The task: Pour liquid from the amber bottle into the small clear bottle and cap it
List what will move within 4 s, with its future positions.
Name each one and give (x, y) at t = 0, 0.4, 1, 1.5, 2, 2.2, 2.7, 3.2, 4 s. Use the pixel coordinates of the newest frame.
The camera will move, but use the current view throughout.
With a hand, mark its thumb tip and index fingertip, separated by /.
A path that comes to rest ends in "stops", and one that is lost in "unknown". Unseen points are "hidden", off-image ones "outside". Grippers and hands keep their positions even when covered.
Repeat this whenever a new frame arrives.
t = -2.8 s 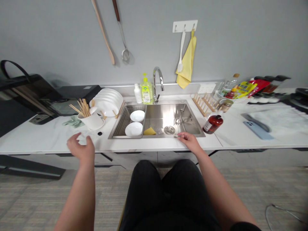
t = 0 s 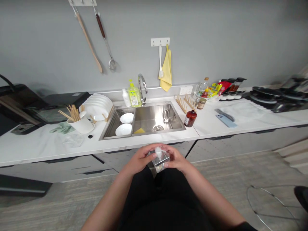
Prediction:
small clear square bottle: (160, 160) (155, 157) (159, 159) (159, 158) (158, 157) (157, 155) (157, 155) (158, 155) (156, 152)
white pump cap: (158, 151) (151, 151) (156, 153) (157, 152) (151, 148) (149, 143) (151, 142) (151, 142) (141, 146)
left hand: (157, 154)/(162, 145) (160, 155)/(155, 146) (161, 157)/(158, 137) (160, 155)/(157, 140) (155, 150)/(153, 138) (154, 146)/(152, 136) (154, 143)/(152, 134) (154, 143)/(152, 135) (147, 147)/(145, 141)
right hand: (164, 167)/(158, 149) (155, 167)/(153, 148) (158, 167)/(157, 148) (158, 169)/(157, 150) (156, 167)/(157, 148) (156, 165)/(158, 147) (156, 165)/(158, 147) (156, 165)/(159, 147) (155, 162)/(157, 145)

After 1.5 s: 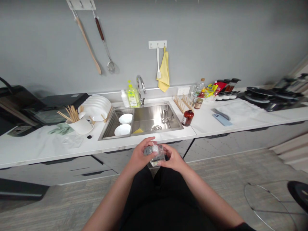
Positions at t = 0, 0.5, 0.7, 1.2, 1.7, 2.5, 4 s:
small clear square bottle: (157, 156) (156, 155) (156, 153) (156, 153) (156, 153) (155, 151) (157, 147)
white pump cap: (155, 148) (151, 144) (149, 140) (149, 138) (149, 138) (142, 143) (90, 144)
left hand: (158, 153)/(155, 138) (154, 148)/(151, 136) (153, 144)/(151, 135) (152, 141)/(151, 133) (152, 142)/(151, 134) (146, 145)/(144, 140) (93, 140)/(89, 142)
right hand: (157, 166)/(155, 148) (155, 165)/(156, 147) (155, 163)/(156, 146) (155, 162)/(157, 145) (155, 163)/(157, 146) (154, 160)/(156, 144) (156, 154)/(158, 141)

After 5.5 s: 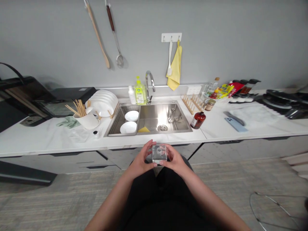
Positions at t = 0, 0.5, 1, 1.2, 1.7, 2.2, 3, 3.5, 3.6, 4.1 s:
small clear square bottle: (159, 154) (156, 156) (141, 152) (139, 148) (144, 120) (148, 105) (146, 106) stops
amber bottle: (198, 120) (198, 120) (198, 120) (198, 120) (184, 115) (160, 109) (156, 111) stops
left hand: (157, 164)/(153, 141) (158, 166)/(153, 149) (144, 159)/(138, 145) (142, 154)/(136, 142) (147, 125)/(141, 117) (149, 108)/(146, 102) (148, 109)/(145, 103) stops
right hand: (159, 164)/(160, 146) (168, 159)/(168, 140) (194, 123)/(204, 115) (192, 122)/(200, 117) (181, 120)/(183, 111) (158, 113)/(157, 106) (154, 116)/(153, 108) stops

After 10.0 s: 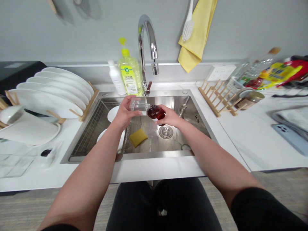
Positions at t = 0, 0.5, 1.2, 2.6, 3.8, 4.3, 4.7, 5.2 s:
left hand: (142, 114)/(135, 98) (142, 114)/(136, 97) (142, 113)/(136, 95) (142, 113)/(136, 93) stops

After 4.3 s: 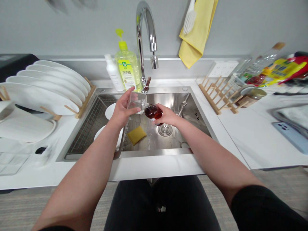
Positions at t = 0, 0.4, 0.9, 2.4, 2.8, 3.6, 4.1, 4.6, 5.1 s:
small clear square bottle: (138, 102) (138, 102) (138, 102) (138, 101) (139, 100) (141, 96) (144, 92) (146, 92) (138, 97)
left hand: (142, 111)/(133, 88) (142, 112)/(133, 88) (142, 112)/(133, 87) (144, 110)/(136, 84) (145, 109)/(139, 82) (146, 106)/(143, 77) (149, 104)/(148, 76) (149, 103)/(150, 75) (146, 106)/(141, 80)

